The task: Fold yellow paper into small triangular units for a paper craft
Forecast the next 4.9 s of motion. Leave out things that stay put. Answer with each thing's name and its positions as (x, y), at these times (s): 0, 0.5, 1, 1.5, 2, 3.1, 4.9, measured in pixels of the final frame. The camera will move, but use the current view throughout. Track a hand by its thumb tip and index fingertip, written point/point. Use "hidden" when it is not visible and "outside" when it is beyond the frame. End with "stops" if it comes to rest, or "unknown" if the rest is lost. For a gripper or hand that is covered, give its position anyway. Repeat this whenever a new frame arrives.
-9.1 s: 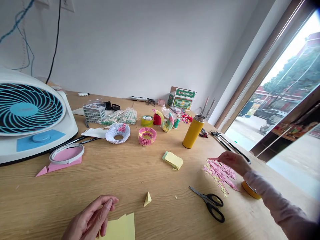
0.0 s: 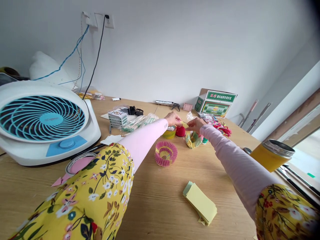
left hand: (183, 127)/(182, 123) (184, 127)/(182, 123) (182, 119)/(181, 118) (186, 127)/(183, 123) (184, 128)/(184, 123) (184, 131)/(184, 126) (186, 127)/(186, 126)

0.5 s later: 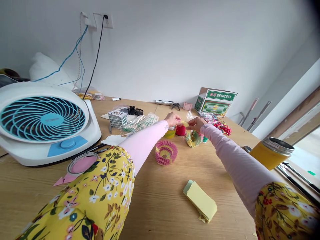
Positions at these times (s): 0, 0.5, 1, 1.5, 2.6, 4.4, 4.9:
left hand: (184, 126)/(182, 122) (182, 118)/(181, 117) (186, 126)/(183, 122) (184, 127)/(184, 123) (184, 130)/(184, 125) (186, 127)/(186, 126) (186, 127)/(186, 126)

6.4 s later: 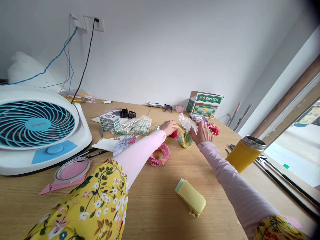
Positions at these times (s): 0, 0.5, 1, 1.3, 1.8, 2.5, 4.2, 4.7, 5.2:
left hand: (178, 129)/(178, 128) (178, 129)/(178, 128) (179, 130)/(178, 129) (179, 129)/(178, 129) (180, 129)/(178, 130) (180, 128)/(179, 130) (175, 133)/(177, 127) (170, 131)/(174, 125) (165, 131)/(166, 125)
right hand: (190, 130)/(194, 127) (188, 136)/(198, 132) (186, 137)/(191, 133) (179, 136)/(181, 134) (180, 134)/(181, 139) (179, 134)/(180, 138) (192, 136)/(195, 136) unknown

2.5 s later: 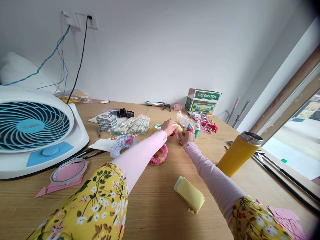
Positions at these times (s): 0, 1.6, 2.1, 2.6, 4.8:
left hand: (179, 127)/(178, 129) (174, 131)/(176, 125) (170, 130)/(173, 124) (165, 130)/(165, 124) (164, 121)/(163, 117)
right hand: (178, 132)/(180, 136) (192, 134)/(194, 134) unknown

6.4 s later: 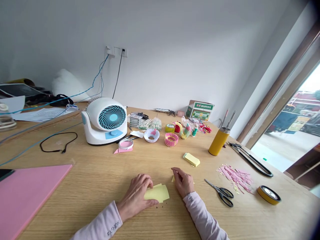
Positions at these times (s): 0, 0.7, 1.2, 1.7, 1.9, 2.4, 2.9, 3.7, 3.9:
yellow paper slip: (157, 193) (156, 183) (163, 178) (164, 174) (165, 175) (166, 179) (162, 179) (162, 175) (165, 178)
spare yellow paper slips: (161, 199) (153, 196) stops
left hand: (157, 203)/(153, 189) (154, 189)/(150, 184) (154, 182)/(155, 175) (162, 175)/(159, 181) (164, 176)/(165, 178) (161, 176)/(160, 178) (162, 180)/(157, 174) (164, 176)/(160, 173) (165, 177)/(159, 170)
right hand: (174, 171)/(171, 170) (165, 178)/(163, 172) (168, 175)/(167, 175) (169, 176)/(170, 176) (172, 175)/(171, 174) (172, 177)/(171, 180) (166, 179)/(164, 180) (167, 178)/(164, 182) (168, 176)/(164, 177)

